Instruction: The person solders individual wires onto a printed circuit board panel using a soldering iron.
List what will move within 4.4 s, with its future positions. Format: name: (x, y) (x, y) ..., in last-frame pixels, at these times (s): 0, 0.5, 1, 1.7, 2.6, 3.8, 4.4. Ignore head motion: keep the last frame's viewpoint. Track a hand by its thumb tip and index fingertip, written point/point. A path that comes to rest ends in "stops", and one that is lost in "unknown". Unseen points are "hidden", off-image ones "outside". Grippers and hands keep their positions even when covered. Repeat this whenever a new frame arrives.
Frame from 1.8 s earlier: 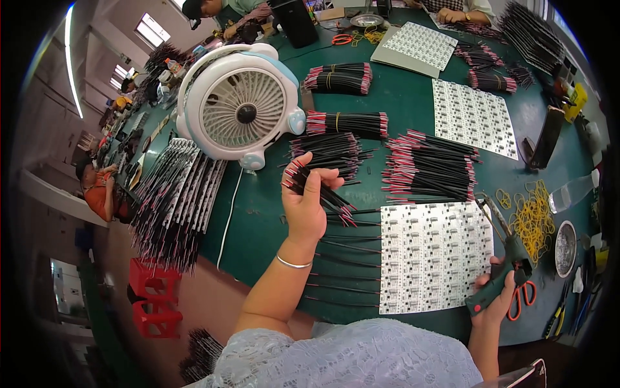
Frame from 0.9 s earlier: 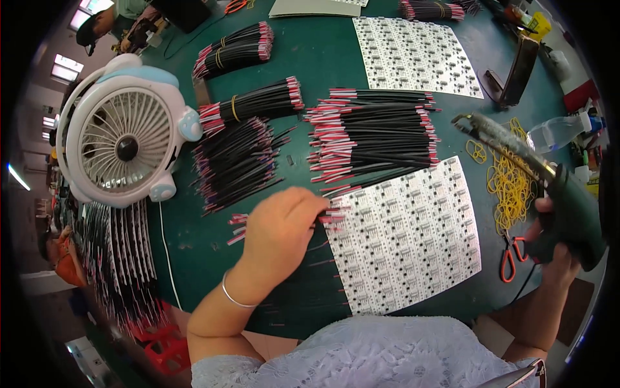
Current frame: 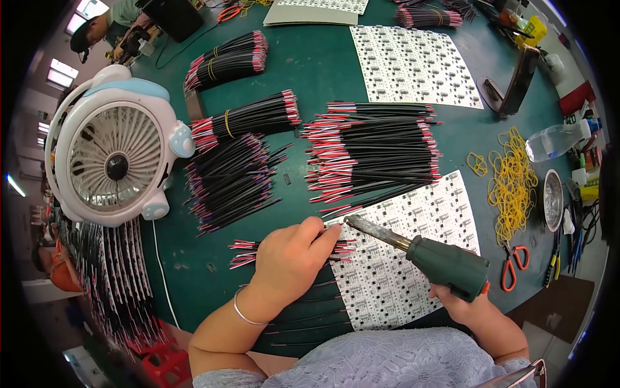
green soldering gun: (436, 259) (431, 263) (446, 259) (445, 266) (445, 271) (435, 284) (447, 284)
handful of black wires: (291, 252) (290, 253) (292, 250) (292, 250) (293, 248) (296, 273) (296, 271)
black wire with red and white ends: (320, 233) (319, 233) (319, 232) (320, 232) (322, 234) (286, 244) (286, 244)
left hand: (318, 244)/(335, 231) (321, 243)/(334, 232) (326, 241)/(333, 229) (319, 241)/(334, 232) (326, 243)/(336, 235) (328, 261)/(341, 250) (325, 261)/(341, 249)
right hand: (430, 293)/(429, 268) (424, 297)/(430, 263) (436, 295)/(433, 274) (428, 302)/(430, 279) (428, 306)/(433, 275) (425, 314)/(428, 293) (430, 316)/(431, 295)

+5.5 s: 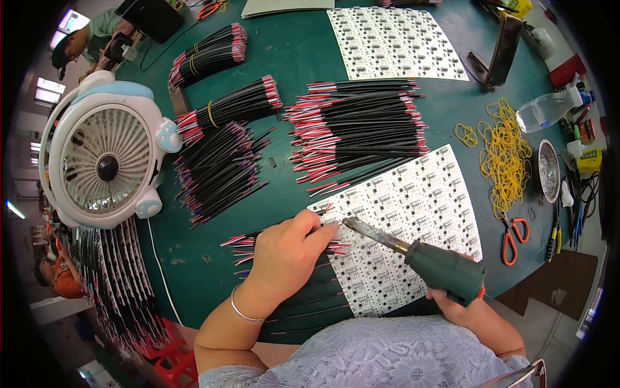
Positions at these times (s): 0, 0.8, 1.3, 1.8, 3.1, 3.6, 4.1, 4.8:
green soldering gun: (434, 263) (437, 266) (492, 251) (438, 263) (569, 240) (566, 225) (529, 222) (459, 267)
handful of black wires: (288, 251) (289, 252) (278, 267) (281, 242) (259, 253) (220, 248) (270, 251) (298, 269)
black wire with red and white ends: (316, 229) (316, 229) (281, 245) stops
left hand: (314, 240)/(331, 229) (315, 239)/(332, 231) (317, 258)/(327, 237) (320, 244)/(334, 233) (279, 241)/(280, 236) (237, 236)/(225, 217) (281, 247)/(283, 225) (329, 259)/(339, 247)
right hand: (425, 295)/(424, 276) (426, 300)/(426, 279) (487, 284)/(475, 245) (429, 295)/(428, 276) (560, 245)/(561, 236) (566, 229)/(566, 211) (514, 259)/(506, 229) (446, 296)/(443, 270)

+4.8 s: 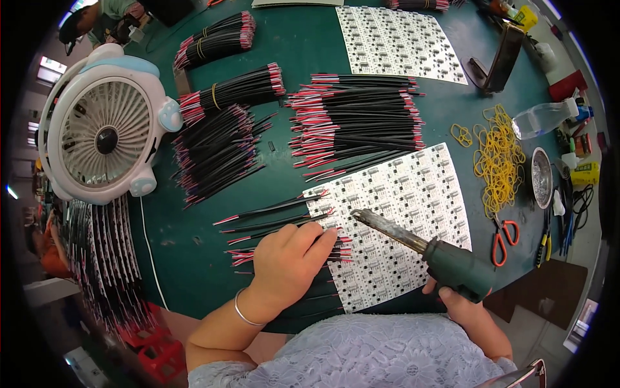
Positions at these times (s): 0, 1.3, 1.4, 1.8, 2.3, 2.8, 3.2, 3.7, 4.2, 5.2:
green soldering gun: (449, 262) (441, 271) (438, 271) (429, 276) (436, 276) (442, 278) (465, 263) (446, 282) (442, 282) (435, 285)
handful of black wires: (289, 254) (289, 252) (289, 251) (289, 251) (290, 249) (290, 249) (286, 257) (291, 265) (292, 266) (291, 271)
black wire with red and white ends: (319, 237) (318, 234) (317, 233) (318, 234) (317, 233) (317, 233) (278, 242) stops
left hand: (320, 245)/(331, 233) (320, 242)/(332, 232) (319, 243)/(333, 234) (320, 243)/(333, 233) (319, 243)/(332, 235) (321, 244)/(334, 235) (317, 252)/(333, 239) (313, 257)/(332, 235) (318, 260)/(332, 249) (326, 260)/(336, 249)
right hand: (436, 290)/(433, 264) (424, 297)/(421, 281) (424, 297)/(422, 280) (421, 296)/(419, 278) (426, 295)/(424, 279) (420, 303)/(421, 286) (450, 292)/(446, 255) (432, 304)/(433, 281) (425, 307)/(435, 273) (427, 304)/(427, 283)

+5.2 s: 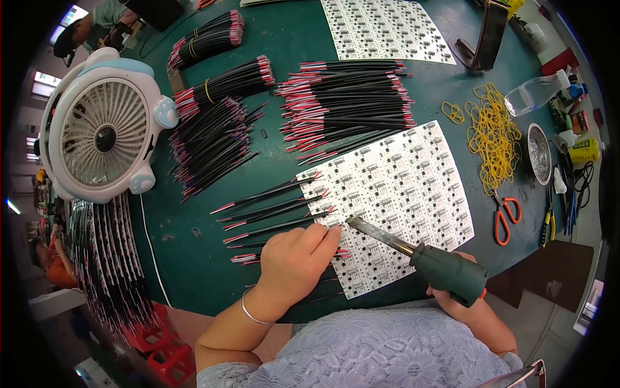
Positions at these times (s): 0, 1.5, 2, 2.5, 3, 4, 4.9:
green soldering gun: (438, 267) (432, 269) (439, 268) (434, 271) (475, 217) (459, 266) (451, 281)
handful of black wires: (290, 257) (289, 254) (288, 250) (288, 251) (291, 252) (296, 263) (302, 274)
black wire with red and white ends: (325, 233) (322, 233) (318, 231) (321, 233) (310, 235) (288, 240) (288, 240)
left hand: (325, 245)/(334, 232) (322, 244)/(335, 231) (319, 241)/(333, 233) (324, 242)/(335, 234) (328, 246)/(339, 234) (325, 258)/(338, 245) (336, 261)/(348, 247)
right hand: (431, 286)/(429, 265) (423, 296)/(423, 276) (431, 291)/(430, 267) (432, 288)/(430, 266) (473, 245)/(459, 215) (450, 293)/(445, 259) (439, 301)/(439, 280)

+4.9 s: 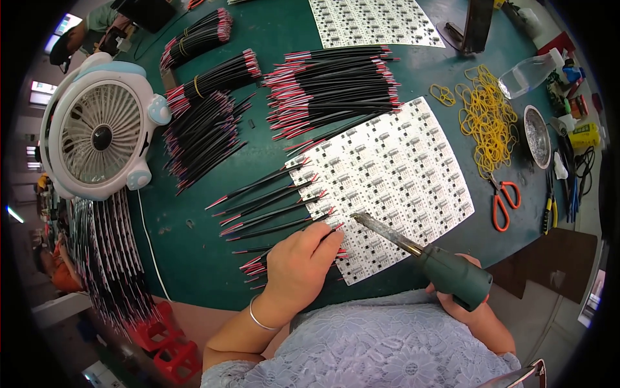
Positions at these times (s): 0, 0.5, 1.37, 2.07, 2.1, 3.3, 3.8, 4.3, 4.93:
green soldering gun: (448, 269) (444, 269) (451, 269) (433, 272) (434, 272) (459, 270) (477, 265) (450, 279) (437, 280)
handful of black wires: (293, 262) (293, 257) (295, 258) (294, 256) (294, 256) (293, 256) (296, 270) (302, 271) (302, 273)
black wire with red and white ends: (326, 235) (325, 234) (325, 233) (324, 234) (325, 234) (320, 233) (287, 246) stops
left hand: (328, 248)/(338, 233) (326, 245)/(336, 234) (332, 244)/(337, 230) (321, 251)/(337, 232) (321, 251)/(337, 232) (322, 246)/(337, 234) (330, 258)/(337, 243) (337, 258)/(342, 246) (337, 257)/(343, 247)
right hand: (436, 289)/(436, 268) (432, 291)/(435, 263) (430, 290)/(429, 269) (426, 296)/(427, 275) (426, 297)/(427, 274) (431, 299)/(429, 278) (468, 288)/(464, 253) (435, 301)/(436, 274) (430, 296)/(430, 278)

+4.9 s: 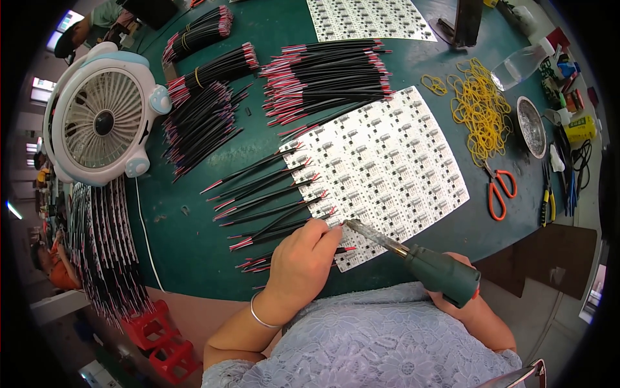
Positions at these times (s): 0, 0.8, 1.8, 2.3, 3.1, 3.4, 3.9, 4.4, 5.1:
green soldering gun: (433, 269) (436, 272) (448, 279) (467, 284) (436, 280) (445, 285) (438, 284) (445, 286) (446, 286)
handful of black wires: (294, 259) (296, 257) (296, 256) (297, 270) (299, 274) (299, 273) (299, 274) (300, 272) hidden
black wire with red and white ends: (325, 232) (323, 233) (320, 236) (285, 253) stops
left hand: (330, 244)/(336, 233) (322, 249)/(336, 233) (320, 247)/(336, 235) (331, 261)/(333, 247) (324, 265)/(340, 249) (324, 265)/(341, 248) (325, 261)/(341, 249) (323, 260)/(339, 248) unknown
right hand: (427, 285)/(426, 267) (426, 289)/(423, 271) (426, 297)/(425, 280) (449, 303)/(444, 278) (426, 294)/(426, 279) (423, 298)/(426, 281) (428, 296)/(429, 281) (428, 302)/(434, 276) (426, 300)/(430, 285)

